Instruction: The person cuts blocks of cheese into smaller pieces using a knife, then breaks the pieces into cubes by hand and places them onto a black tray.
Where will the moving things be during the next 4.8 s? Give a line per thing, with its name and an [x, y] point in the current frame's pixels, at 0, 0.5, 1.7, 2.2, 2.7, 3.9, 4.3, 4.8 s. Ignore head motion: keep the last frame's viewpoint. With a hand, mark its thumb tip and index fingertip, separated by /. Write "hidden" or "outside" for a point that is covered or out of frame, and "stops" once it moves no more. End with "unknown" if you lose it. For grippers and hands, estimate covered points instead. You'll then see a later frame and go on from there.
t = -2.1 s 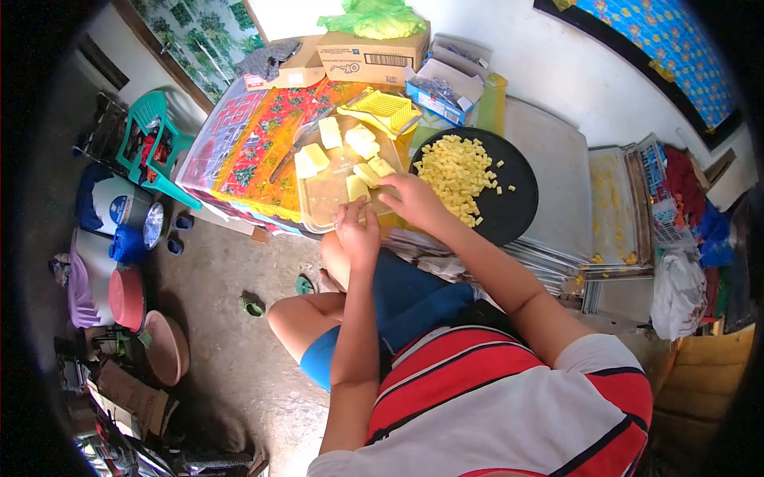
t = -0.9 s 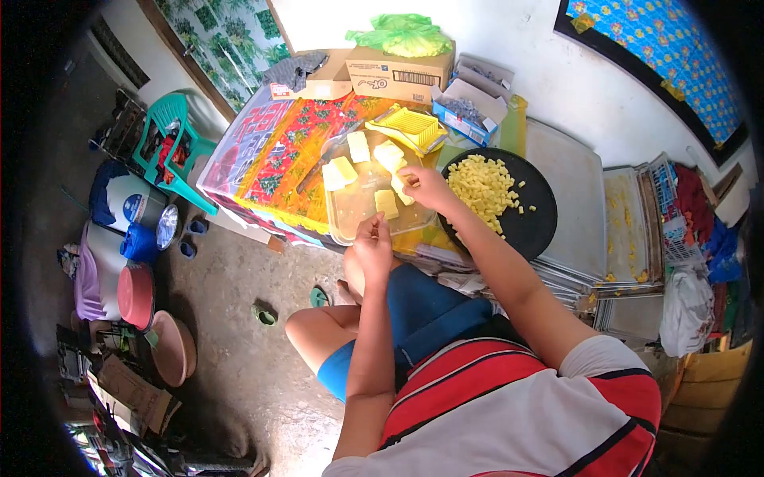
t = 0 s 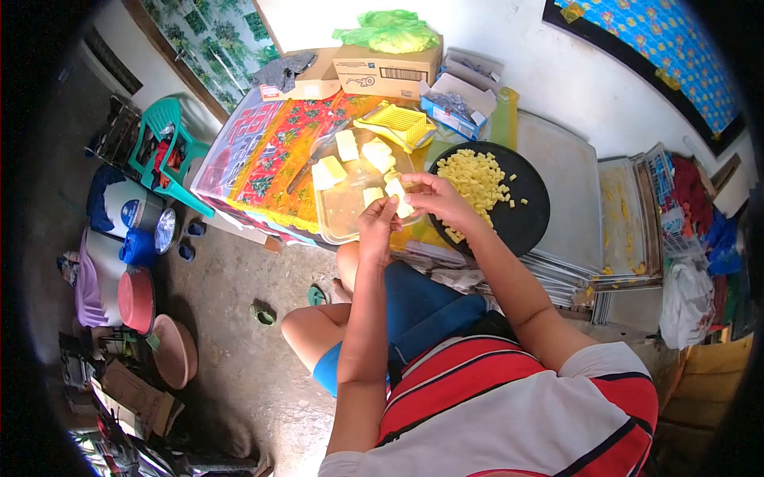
narrow yellow cheese slab: [399, 197] [420, 189] [465, 217] [496, 211] [485, 215] [488, 210] [498, 203] [490, 209]
left hand: [393, 198]/[399, 200] [397, 199]/[399, 202] [453, 215]/[457, 220] [470, 235]/[464, 223] [474, 215]/[474, 215] [477, 214]/[477, 211] stops
right hand: [408, 200]/[401, 181] [424, 186]/[416, 178] [468, 219]/[461, 212] [490, 212]/[486, 200] [480, 220]/[476, 208] [486, 214]/[484, 204] [495, 207]/[492, 197] [489, 215]/[487, 205]

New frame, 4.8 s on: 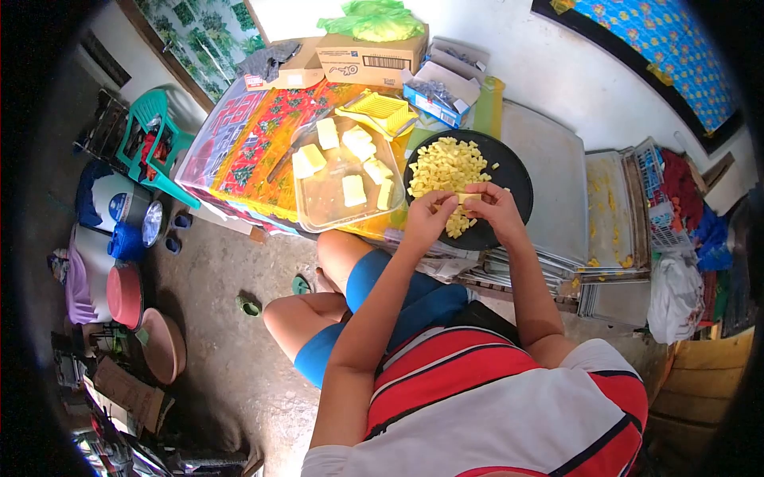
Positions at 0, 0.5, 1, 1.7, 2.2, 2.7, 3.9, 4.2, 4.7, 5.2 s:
left hand: [456, 201]/[453, 196] [457, 203]/[455, 200] [458, 209]/[451, 199] [465, 208]/[463, 198] [461, 210]/[456, 196] [460, 203]/[463, 200] [460, 202]/[464, 197] [455, 202]/[456, 197] [452, 230]/[449, 220] [450, 236]/[445, 228]
right hand: [468, 202]/[466, 192] [472, 200]/[469, 189] [474, 206]/[471, 196] [482, 194]/[478, 183] [474, 200]/[473, 190] [472, 202]/[469, 193] [468, 207]/[465, 197] [472, 202]/[467, 193] [476, 210]/[471, 198] [472, 204]/[470, 197]

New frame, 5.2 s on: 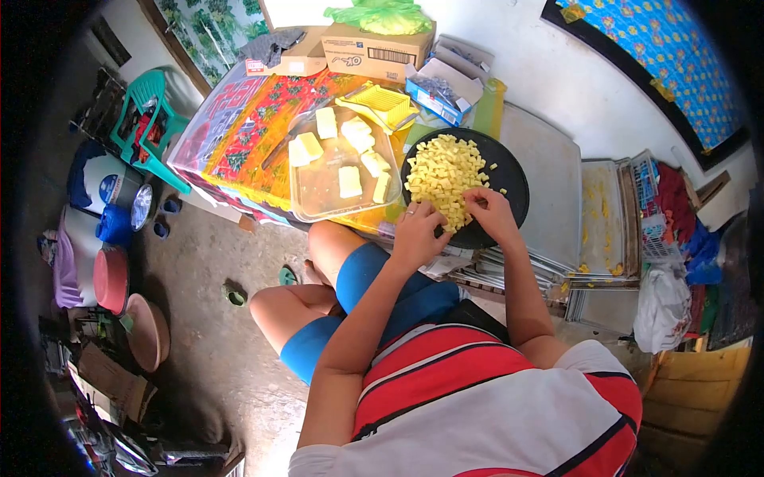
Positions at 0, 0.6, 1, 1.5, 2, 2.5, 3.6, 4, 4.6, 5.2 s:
wide yellow cheese slab: [350, 181] [350, 181] [344, 183] [345, 174] [345, 171] [344, 171] [345, 180] [318, 185] [320, 180] [334, 178]
left hand: [446, 233]/[442, 225] [393, 207]/[392, 199] [330, 202]/[321, 191] [334, 205]/[322, 195] [330, 205]/[320, 196] [323, 178]/[334, 178] [325, 183]/[329, 176] [310, 189]/[311, 177] [314, 184]/[313, 176] [317, 187]/[325, 179]
right hand: [470, 203]/[468, 195] [414, 199]/[413, 185] [343, 199]/[336, 177] [344, 197]/[339, 181] [353, 159]/[349, 156] [346, 161]/[342, 155] [340, 167]/[336, 166] [333, 184]/[337, 169] [331, 181]/[327, 171] [340, 182]/[336, 171]

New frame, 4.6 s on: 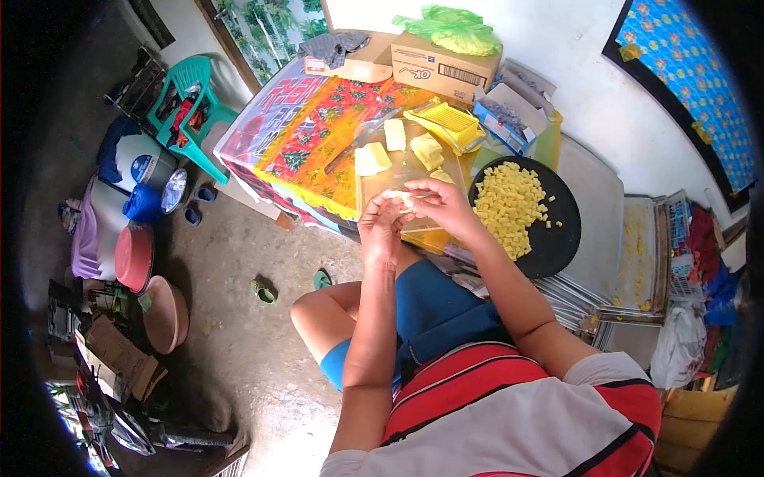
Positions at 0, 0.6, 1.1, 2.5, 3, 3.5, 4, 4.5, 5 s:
wide yellow cheese slab: [399, 196] [419, 198] [424, 203] [421, 204] [425, 208] [430, 203] [429, 201] [429, 206] [430, 207]
left hand: [395, 200]/[394, 192] [403, 205]/[411, 198] [407, 206]/[414, 198] [413, 211]/[415, 201] [417, 208]/[419, 201] [411, 208]/[418, 207] [414, 209]/[422, 207] [422, 213]/[424, 203] [424, 213]/[420, 200]
right hand: [412, 199]/[407, 188] [428, 203]/[422, 191] [431, 206]/[424, 195] [428, 215]/[428, 203] [431, 212]/[425, 201] [444, 193]/[431, 186] [429, 213]/[426, 198] [435, 214]/[431, 198] [437, 209]/[433, 204]

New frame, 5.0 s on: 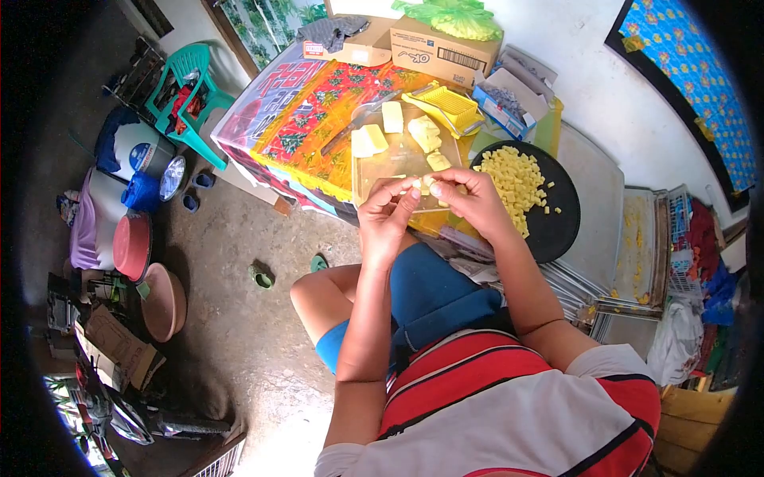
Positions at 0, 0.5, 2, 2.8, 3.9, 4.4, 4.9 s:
wide yellow cheese slab: [424, 185] [428, 189] [475, 202] [503, 204] [452, 197] stops
left hand: [418, 192]/[415, 179] [422, 196]/[424, 186] [473, 203]/[479, 208] [468, 206]/[468, 199] [446, 203]/[447, 193] stops
right hand: [432, 188]/[428, 183] [430, 192]/[432, 194] [479, 210]/[478, 196] [511, 204]/[497, 186] [462, 197]/[457, 181] [465, 194]/[458, 182] [460, 200]/[452, 188]

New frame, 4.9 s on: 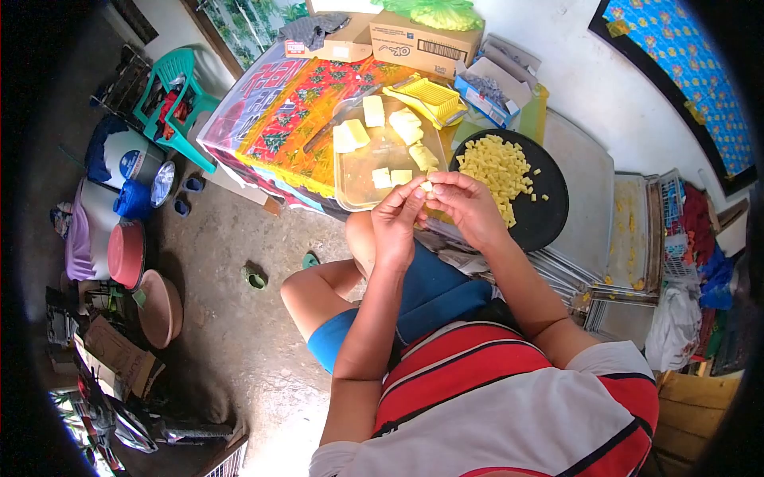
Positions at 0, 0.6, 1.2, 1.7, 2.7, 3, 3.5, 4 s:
wide yellow cheese slab: [426, 186] [430, 188] [432, 199] [436, 201] [439, 204] [441, 206] hidden hidden
left hand: [420, 191]/[423, 180] [425, 192]/[430, 186] [421, 197]/[429, 201] [423, 200]/[432, 205] [423, 198]/[437, 202] [424, 200]/[441, 201] [425, 188]/[433, 183] [365, 187]/[369, 179]
right hand: [439, 189]/[430, 178] [439, 194]/[433, 182] [439, 210]/[433, 189] [439, 211]/[434, 191] [443, 213]/[437, 194] [444, 215]/[437, 195] [525, 207]/[516, 198] [445, 199]/[440, 184]

